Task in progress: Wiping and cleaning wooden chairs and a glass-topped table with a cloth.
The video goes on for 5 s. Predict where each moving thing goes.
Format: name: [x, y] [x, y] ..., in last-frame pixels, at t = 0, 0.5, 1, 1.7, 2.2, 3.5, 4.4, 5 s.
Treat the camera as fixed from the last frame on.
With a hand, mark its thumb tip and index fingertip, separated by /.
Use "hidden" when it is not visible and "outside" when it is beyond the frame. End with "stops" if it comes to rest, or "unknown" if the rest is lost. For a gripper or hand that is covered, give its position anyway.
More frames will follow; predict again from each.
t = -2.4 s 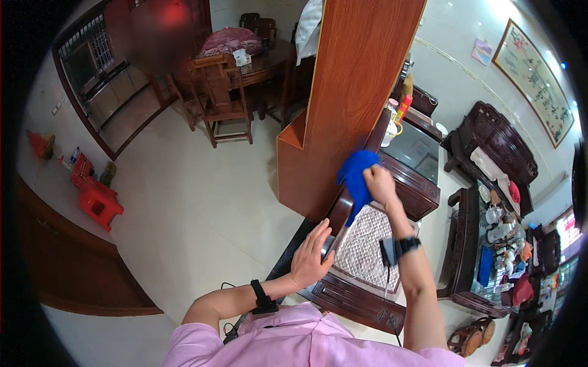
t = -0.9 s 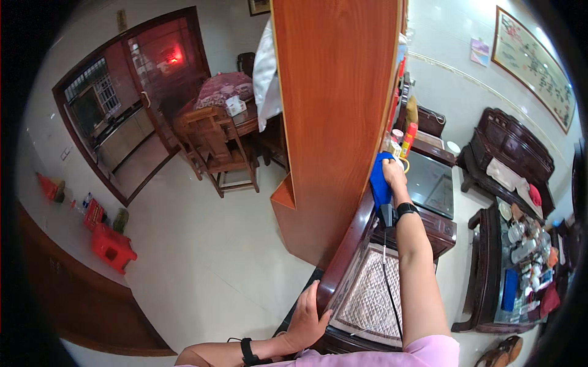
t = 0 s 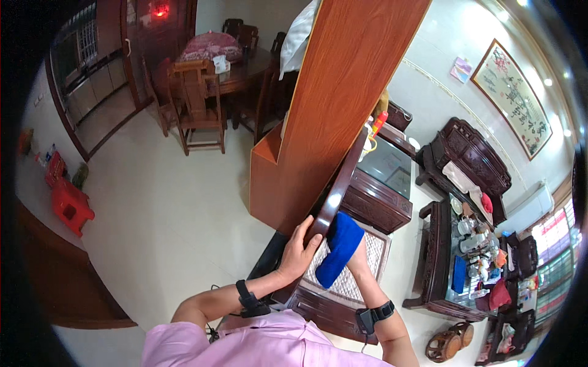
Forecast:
blue cleaning cloth: [340, 246] [266, 273] [324, 252] [306, 247] [320, 220] [312, 234] [303, 242] [294, 231]
left hand: [319, 238]/[309, 218] [252, 255]/[263, 249] [321, 271]/[328, 259] [314, 252]/[318, 247] [331, 228]/[332, 220] [313, 241]/[317, 239] [313, 241]/[312, 243] [312, 234]/[315, 227]
right hand: [328, 238]/[331, 235] [344, 195]/[342, 183] [337, 184]/[335, 177] [340, 184]/[337, 183] [341, 184]/[338, 182] [338, 182]/[335, 181] [337, 182]/[333, 181] [337, 180]/[331, 176]

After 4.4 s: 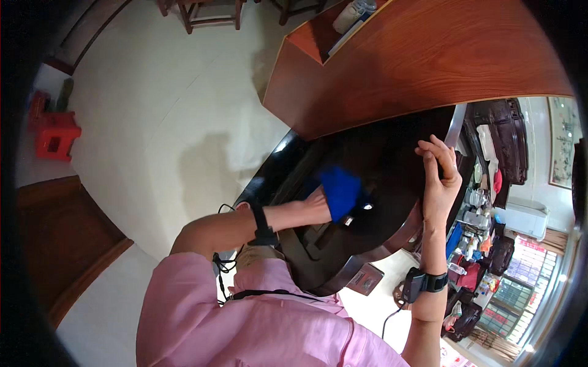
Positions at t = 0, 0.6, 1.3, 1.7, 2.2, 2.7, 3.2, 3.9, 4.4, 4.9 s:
blue cleaning cloth: [340, 191] [336, 182] [344, 231] [283, 245] [315, 219] [306, 239] [326, 210] [330, 210] [313, 213] [326, 213]
left hand: [353, 194]/[351, 194] [360, 195]/[365, 183] [358, 203]/[374, 187] [302, 237]/[309, 230] [334, 225]/[338, 222] [305, 253]/[309, 252] [331, 222]/[338, 218] [331, 222]/[335, 219] [319, 221]/[324, 216] [334, 228]/[341, 222]
right hand: [426, 151]/[421, 145] [427, 148]/[421, 137] [432, 131]/[426, 121] [438, 130]/[431, 120] [441, 134]/[435, 123] [444, 134]/[438, 122] [442, 134]/[436, 123] [446, 132]/[440, 120] stops

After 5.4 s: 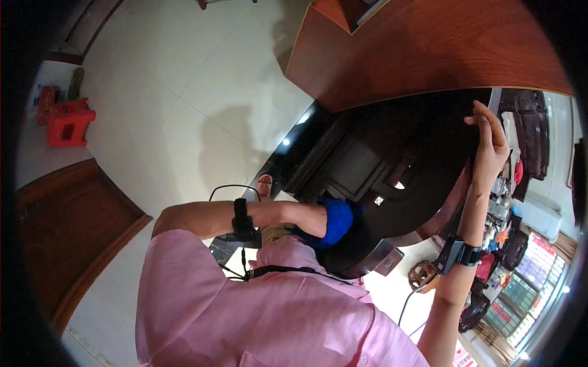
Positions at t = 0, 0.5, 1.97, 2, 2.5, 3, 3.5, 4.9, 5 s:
blue cleaning cloth: [337, 220] [333, 210] [349, 197] [350, 196] [394, 156] [355, 185] [409, 112] [349, 173] [357, 157]
left hand: [329, 234]/[330, 231] [337, 223]/[340, 219] [344, 216]/[345, 211] [345, 215]/[348, 211] [385, 174]/[395, 168] [369, 192]/[373, 185] [416, 132]/[422, 120] [350, 188]/[359, 171] [356, 179]/[361, 170]

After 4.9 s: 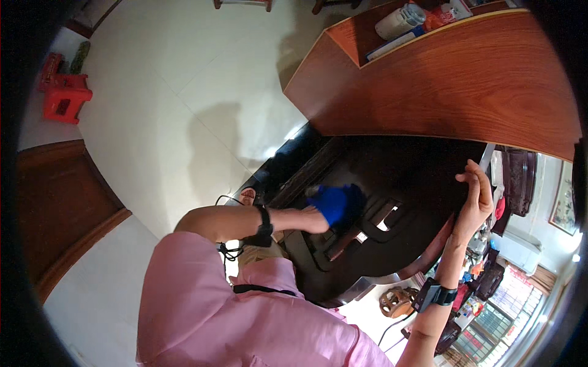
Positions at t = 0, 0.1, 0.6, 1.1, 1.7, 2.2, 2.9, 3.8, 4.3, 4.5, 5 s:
blue cleaning cloth: [334, 204] [343, 189] [332, 201] [301, 204] [290, 223] [295, 210] [290, 218] [303, 222] [317, 223] [317, 228] [311, 201]
left hand: [333, 218]/[343, 202] [339, 210]/[344, 202] [343, 203]/[351, 188] [291, 229]/[288, 227] [271, 241]/[268, 239] [287, 233]/[282, 231] [275, 229]/[271, 229] [301, 240]/[296, 234] [311, 247]/[316, 243] [309, 241]/[319, 239] [309, 223]/[322, 216]
right hand: [474, 175]/[471, 163] [472, 174]/[468, 162] [472, 173]/[470, 161] [473, 175]/[470, 163] [475, 176]/[473, 164] [473, 171]/[471, 159] [471, 175]/[467, 163] [471, 172]/[467, 160] [470, 169]/[467, 158] [468, 167]/[465, 156] [460, 153]/[453, 140]

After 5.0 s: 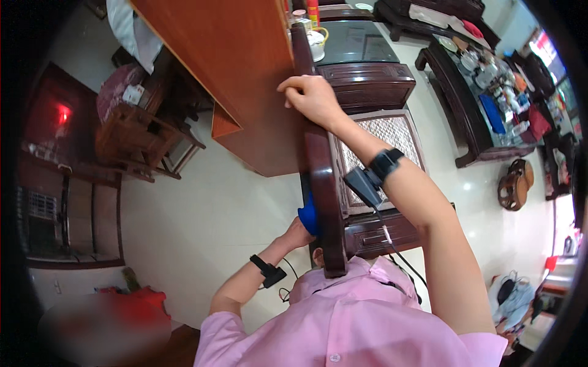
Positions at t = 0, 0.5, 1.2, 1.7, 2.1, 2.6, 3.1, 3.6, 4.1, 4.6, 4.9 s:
blue cleaning cloth: [309, 217] [296, 232] [328, 252] [322, 239] [320, 258] [307, 167] [297, 114] [311, 192] [364, 217] [383, 148] [328, 123]
left hand: [324, 230]/[328, 217] [320, 235]/[312, 221] [330, 262]/[319, 245] [300, 222]/[299, 221] [329, 245]/[319, 245] [283, 123]/[271, 132] [286, 72]/[277, 83] [295, 162]/[284, 164] [353, 180]/[344, 171] [326, 193]/[283, 165] [335, 196]/[286, 175]
right hand: [288, 90]/[282, 91] [284, 90]/[277, 92] [349, 239]/[341, 239] [330, 215]/[336, 215] [347, 241]/[354, 243] [313, 121]/[314, 133] [310, 76]/[311, 86] [331, 167]/[329, 181] [367, 236]/[347, 226] [354, 142]/[348, 132] [313, 107]/[316, 96]

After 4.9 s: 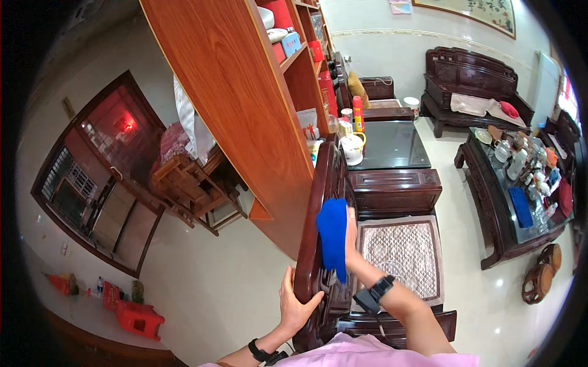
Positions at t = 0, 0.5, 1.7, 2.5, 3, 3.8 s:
blue cleaning cloth: [333, 234] [328, 157] [327, 211] [330, 288] [390, 354] [383, 319]
left hand: [322, 295]/[286, 270] [309, 308]/[286, 290] [300, 300]/[280, 279] [307, 287]/[285, 267] [314, 278]/[294, 258] [314, 274]/[297, 254]
right hand: [322, 219]/[327, 210] [319, 143]/[322, 144] [337, 200]/[332, 188] [345, 277]/[339, 271] [376, 353]/[379, 352] [378, 337]/[381, 324]

